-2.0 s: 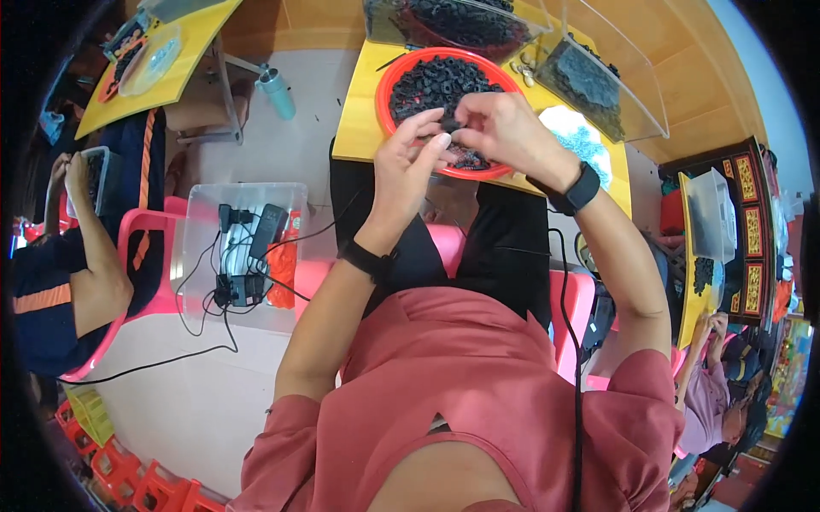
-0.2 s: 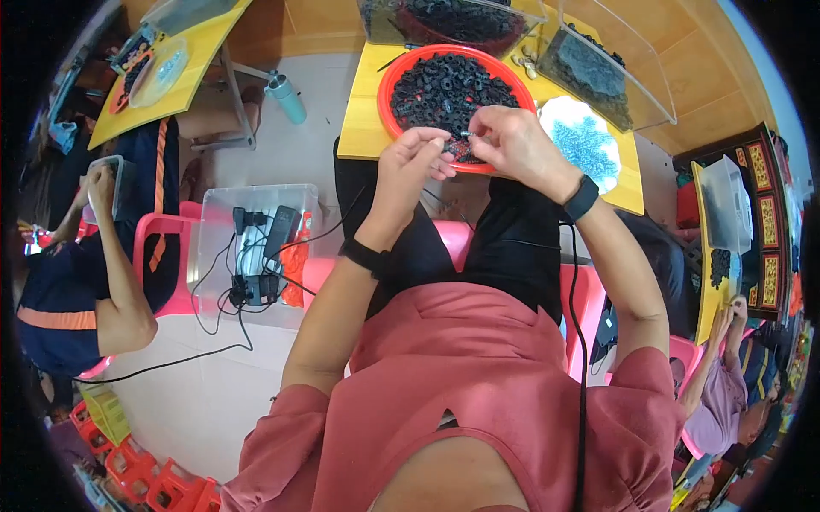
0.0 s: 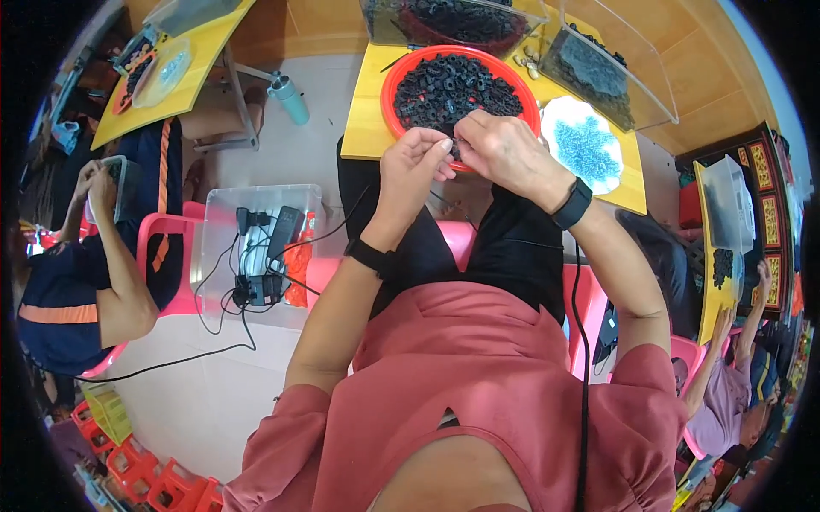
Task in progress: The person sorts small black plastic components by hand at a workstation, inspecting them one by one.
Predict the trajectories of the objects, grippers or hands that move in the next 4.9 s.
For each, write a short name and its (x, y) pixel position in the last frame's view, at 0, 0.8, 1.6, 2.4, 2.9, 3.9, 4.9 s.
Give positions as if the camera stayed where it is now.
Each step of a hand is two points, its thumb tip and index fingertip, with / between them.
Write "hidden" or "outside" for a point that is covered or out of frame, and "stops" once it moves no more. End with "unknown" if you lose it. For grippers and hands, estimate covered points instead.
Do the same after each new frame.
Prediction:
small black plastic ring: (454, 147) (444, 135) (443, 140) (466, 163) (434, 138) stops
left hand: (447, 144)/(449, 139) (438, 141)/(440, 141) (427, 130)/(438, 132) (457, 153)/(464, 157) (422, 130)/(433, 130) stops
right hand: (466, 145)/(470, 136) (453, 139)/(455, 147) (466, 146)/(467, 144) (476, 162)/(481, 163) (465, 103)/(462, 95) (476, 114)/(470, 115) (504, 94)/(504, 88)

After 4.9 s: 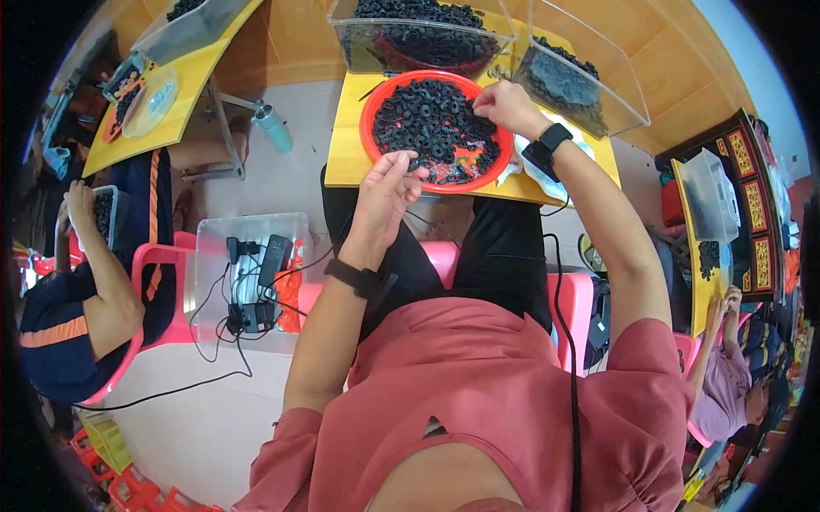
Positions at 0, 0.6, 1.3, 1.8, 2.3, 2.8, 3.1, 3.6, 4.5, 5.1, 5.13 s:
small black plastic ring: (414, 163) (411, 164) (417, 162) (427, 163) (428, 170) (429, 171) (430, 171) (434, 180) (444, 190) (442, 179) (446, 178)
left hand: (401, 156)/(412, 156) (399, 155)/(410, 155) (410, 159)/(415, 152) (412, 162)/(420, 158) (418, 164)/(426, 164) (420, 167)/(425, 166) (421, 167)/(427, 166) (428, 173)/(424, 155) (436, 177)/(431, 152) stops
right hand: (478, 114)/(477, 108) (481, 130)/(478, 126) (461, 143)/(460, 141) (443, 167)/(433, 154) (440, 172)/(436, 154) (439, 174)/(443, 157) (439, 174)/(448, 160) (447, 188)/(431, 167) (454, 210)/(445, 185) (458, 187)/(456, 180) (459, 187)/(457, 181)

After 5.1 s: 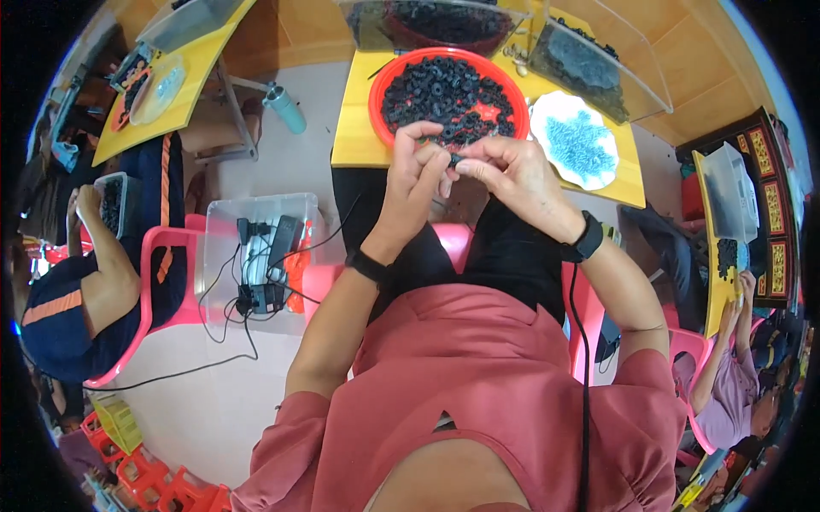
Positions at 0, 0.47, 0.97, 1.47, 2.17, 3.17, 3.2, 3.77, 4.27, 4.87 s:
left hand: (445, 155)/(438, 133) (415, 141)/(409, 129) (420, 142)/(413, 135) (422, 144)/(419, 137) (439, 152)/(438, 135) (429, 148)/(428, 135) (430, 148)/(429, 135) (433, 146)/(437, 139) (428, 147)/(433, 145) (427, 141)/(431, 146)
right hand: (468, 169)/(467, 162) (549, 62)/(548, 64) (482, 106)/(476, 91) (477, 113)/(472, 101) (447, 135)/(438, 128) (495, 133)/(493, 125) (494, 133)/(493, 125) (459, 133)/(453, 128) (442, 134)/(458, 148) (438, 128)/(448, 152)

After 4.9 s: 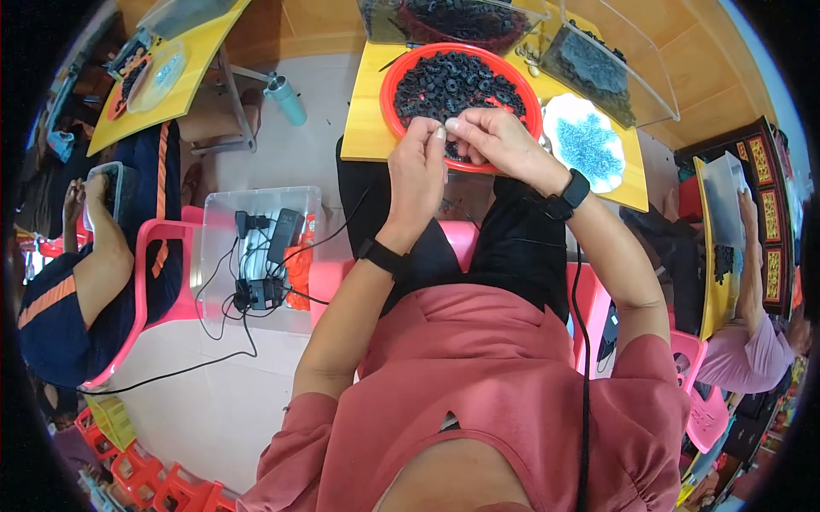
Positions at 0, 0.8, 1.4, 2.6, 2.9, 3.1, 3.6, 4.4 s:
small black plastic ring: (445, 129) (455, 136) hidden (444, 133) (439, 130) (438, 131) (453, 133) (411, 114)
left hand: (442, 135)/(445, 141) (446, 139)/(446, 137) (437, 130)/(443, 139) (443, 136)/(447, 120) (437, 136)/(439, 123) (432, 130)/(433, 126) (442, 133)/(443, 129) (398, 118)/(407, 107)
right hand: (454, 123)/(462, 148) (458, 130)/(464, 150) (501, 115)/(501, 107) (481, 124)/(479, 120) (483, 133)/(474, 118) (478, 137)/(472, 120) (476, 138)/(469, 120) (496, 102)/(497, 100)

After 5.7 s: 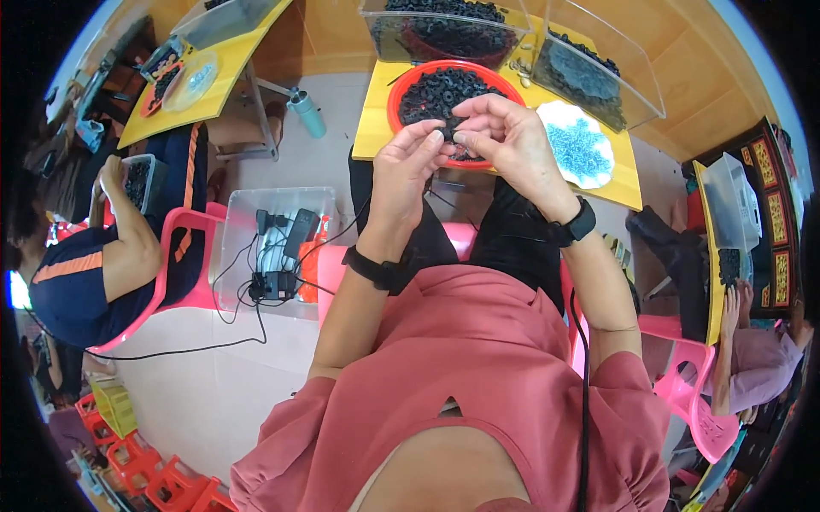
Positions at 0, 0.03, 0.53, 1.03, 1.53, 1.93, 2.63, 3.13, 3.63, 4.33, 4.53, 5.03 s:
small black plastic ring: (447, 133) (449, 133) (453, 139) (467, 153) (474, 160) (496, 141) hidden hidden hidden hidden hidden hidden
left hand: (436, 135)/(440, 125) (437, 136)/(441, 125) (449, 141)/(452, 130) (459, 150)/(450, 119) (469, 160)/(463, 126) (442, 134)/(446, 125) (387, 119)/(391, 117) (376, 115)/(380, 114) (380, 118)/(382, 116) stops
right hand: (464, 137)/(457, 117) (464, 137)/(458, 117) (472, 143)/(472, 120) (483, 165)/(465, 139) (483, 180)/(476, 156) (511, 151)/(499, 138) (518, 103)/(518, 99) (491, 132)/(487, 127) (494, 137)/(490, 134) (491, 132)/(491, 129) (485, 137)/(486, 133) (491, 114)/(488, 114)

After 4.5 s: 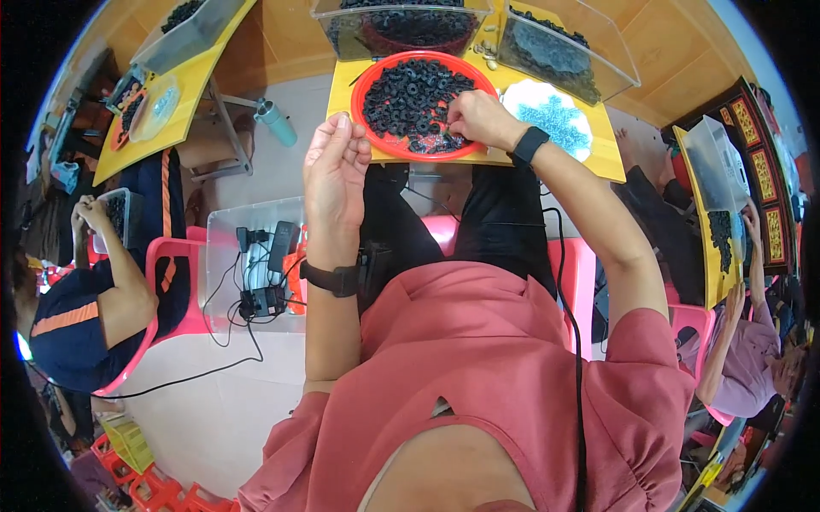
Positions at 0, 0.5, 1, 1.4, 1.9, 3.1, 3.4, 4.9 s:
left hand: (340, 120)/(343, 117) (342, 120)/(345, 118) (360, 128)/(361, 125) (393, 140)/(391, 134) (398, 141)/(397, 136) (375, 126)/(381, 115) (376, 129)/(382, 121) (380, 133)/(382, 121)
right hand: (455, 126)/(455, 121) (458, 101)/(455, 102) (441, 112)/(443, 108) (423, 119)/(433, 111) (427, 108)/(441, 111) (436, 112)/(418, 106) (441, 100)/(429, 92) (409, 129)/(406, 125)

